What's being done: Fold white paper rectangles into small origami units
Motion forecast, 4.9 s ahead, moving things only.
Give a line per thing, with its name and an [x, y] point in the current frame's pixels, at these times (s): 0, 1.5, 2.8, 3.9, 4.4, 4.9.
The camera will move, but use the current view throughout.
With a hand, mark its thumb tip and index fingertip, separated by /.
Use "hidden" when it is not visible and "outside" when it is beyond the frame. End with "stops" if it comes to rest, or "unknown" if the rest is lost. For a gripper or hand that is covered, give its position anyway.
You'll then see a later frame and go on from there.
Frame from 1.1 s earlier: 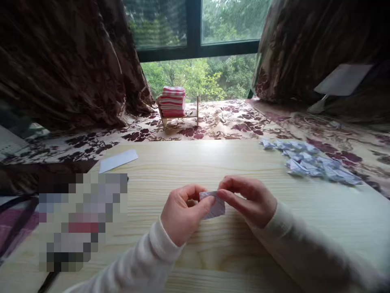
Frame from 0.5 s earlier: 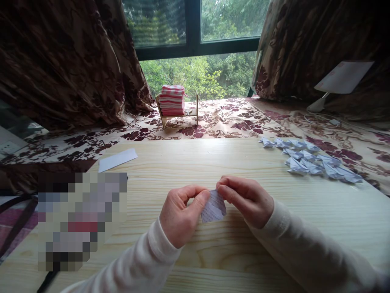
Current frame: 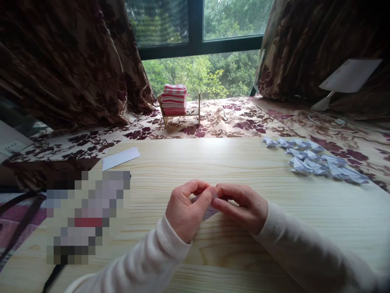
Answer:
left hand: [215, 190]/[214, 196] [215, 226]/[218, 208] [209, 217]/[210, 203] [198, 225]/[210, 212] [197, 230]/[206, 215] [206, 200]/[210, 198]
right hand: [211, 201]/[217, 211] [220, 210]/[211, 201] [228, 217]/[216, 207] [235, 217]/[221, 210] [234, 192]/[220, 188] [223, 204]/[217, 198]

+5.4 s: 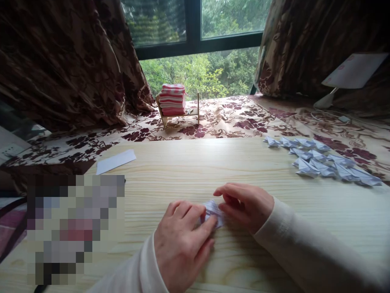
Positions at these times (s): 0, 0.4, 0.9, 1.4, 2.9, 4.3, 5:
small folded white lined paper: [211, 214] [210, 221] [210, 216] [211, 226] [210, 223] stops
left hand: [211, 234]/[220, 219] [214, 243]/[223, 226] [217, 249]/[223, 226] [207, 235]/[214, 218] [206, 236]/[213, 219] [206, 238]/[213, 221] [207, 240]/[213, 220]
right hand: [223, 205]/[215, 197] [221, 214]/[212, 206] [222, 213]/[212, 203] [231, 229]/[218, 212] [216, 211]/[217, 215] [221, 208]/[210, 205] [230, 217]/[206, 209]

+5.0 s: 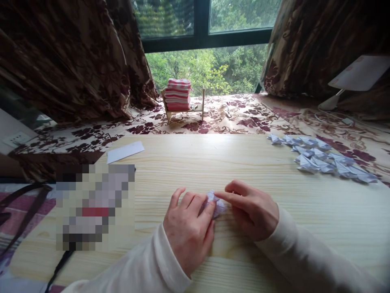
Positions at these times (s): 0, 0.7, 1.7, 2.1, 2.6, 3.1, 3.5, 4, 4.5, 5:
left hand: [213, 221]/[219, 205] [200, 192]/[205, 193] [202, 194]/[209, 196] [206, 194]/[211, 199] [206, 192]/[207, 198] [208, 191]/[209, 196] [208, 191]/[207, 195] [207, 192]/[207, 195] [212, 200]/[213, 201] [203, 212]/[210, 214]
right hand: [233, 203]/[212, 196] [231, 206]/[216, 205] [230, 209]/[215, 205] [233, 208]/[216, 205] [231, 208]/[216, 205] [233, 204]/[214, 196] [221, 200]/[215, 194] [219, 195]/[213, 189] [217, 196]/[220, 199] [223, 201]/[214, 197]

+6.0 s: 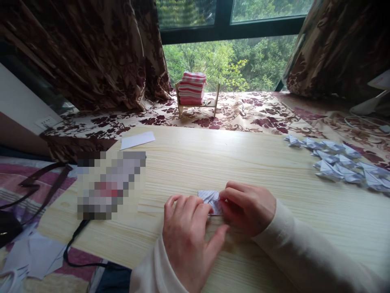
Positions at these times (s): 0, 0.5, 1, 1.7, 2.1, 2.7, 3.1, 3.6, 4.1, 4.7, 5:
left hand: [220, 221]/[214, 217] [209, 211]/[211, 215] [208, 210]/[212, 217] [209, 213]/[214, 216] [210, 215]/[215, 218] [216, 226]/[216, 213] [211, 223]/[216, 215] [208, 219]/[217, 210] [206, 215]/[218, 206] stops
right hand: [222, 200]/[222, 205] [220, 208]/[219, 212] [224, 213]/[218, 216] [228, 216]/[220, 221] [228, 218]/[217, 219] [226, 221]/[221, 224] [226, 225]/[217, 222] [226, 221]/[217, 221] [226, 221]/[215, 219] [231, 235]/[214, 222] [225, 230]/[211, 222]

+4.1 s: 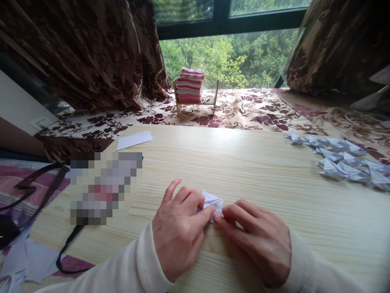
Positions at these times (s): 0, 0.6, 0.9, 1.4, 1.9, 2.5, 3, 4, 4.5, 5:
small folded white lined paper: [212, 205] [213, 206] [211, 206] [210, 208] [209, 205] [207, 205] [206, 207] [221, 216] [228, 223] [217, 230]
left hand: [206, 218]/[219, 208] [205, 216]/[220, 210] [205, 216]/[220, 210] [198, 224]/[217, 215] [206, 237]/[220, 218] [204, 237]/[220, 219] [204, 237]/[221, 222] [217, 241]/[221, 215] [228, 255]/[231, 228] [208, 226]/[215, 227]
right hand: [227, 224]/[215, 221] [232, 239]/[214, 225] [226, 233]/[211, 224] [237, 226]/[218, 219] [230, 226]/[216, 216] [225, 218]/[216, 217] [233, 212]/[212, 208] [225, 200]/[228, 205] [227, 204]/[231, 209] [233, 225]/[221, 214]

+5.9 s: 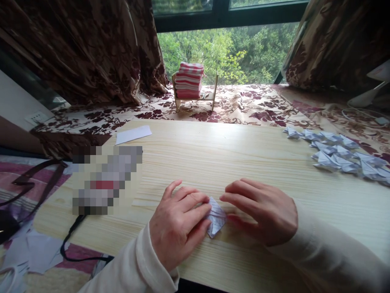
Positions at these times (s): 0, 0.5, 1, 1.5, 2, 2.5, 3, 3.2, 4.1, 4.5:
left hand: [209, 218]/[215, 211] [209, 218]/[215, 213] [209, 219]/[215, 212] [208, 219]/[216, 211] [203, 215]/[212, 206] [198, 203]/[203, 205] [203, 200]/[208, 205] [206, 201]/[209, 205] [211, 203]/[212, 206] [212, 204]/[207, 205]
right hand: [230, 212]/[220, 205] [228, 210]/[221, 207] [223, 211]/[216, 215] [218, 206]/[217, 210] [215, 203]/[218, 208] [219, 201]/[220, 208] [220, 200]/[221, 207] [220, 201]/[221, 207] [222, 204]/[221, 211] [222, 204]/[221, 211]

